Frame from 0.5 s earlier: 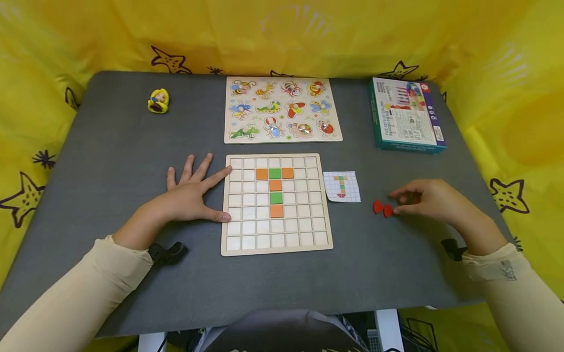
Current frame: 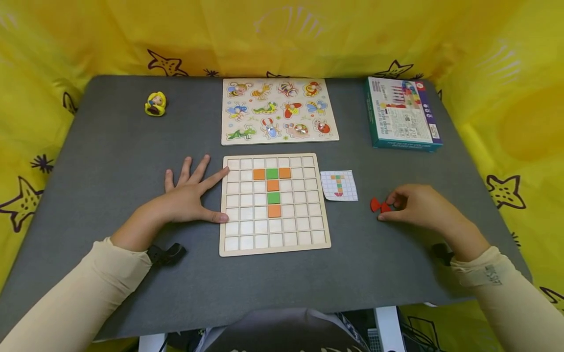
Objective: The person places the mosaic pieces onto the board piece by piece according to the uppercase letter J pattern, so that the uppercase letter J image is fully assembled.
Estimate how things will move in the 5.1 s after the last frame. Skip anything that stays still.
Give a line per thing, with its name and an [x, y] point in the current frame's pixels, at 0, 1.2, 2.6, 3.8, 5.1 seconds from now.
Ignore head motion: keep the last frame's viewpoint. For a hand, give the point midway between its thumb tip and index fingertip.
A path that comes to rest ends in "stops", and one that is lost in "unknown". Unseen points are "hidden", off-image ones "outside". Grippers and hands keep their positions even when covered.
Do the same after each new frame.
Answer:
red quarter-circle mosaic tile: [385, 208] [388, 207] [389, 205] [312, 209] [274, 223]
right hand: [385, 214] [385, 212] [391, 212] [314, 214] [277, 234]

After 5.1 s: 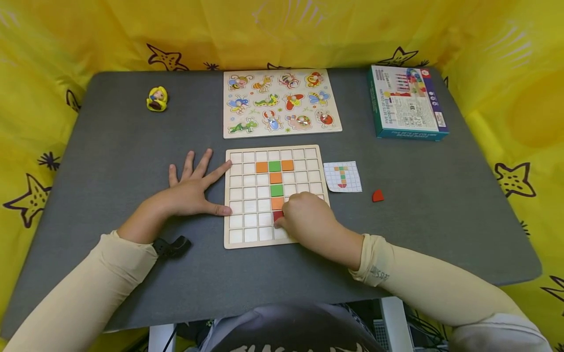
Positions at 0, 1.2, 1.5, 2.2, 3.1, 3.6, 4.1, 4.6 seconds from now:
red quarter-circle mosaic tile: [378, 197] [378, 194] [378, 193] [374, 194] [372, 194] [310, 201] [264, 218] [263, 219]
right hand: [280, 227] [375, 192] [377, 199] [380, 199] [374, 200] [312, 207] [268, 222] [268, 223]

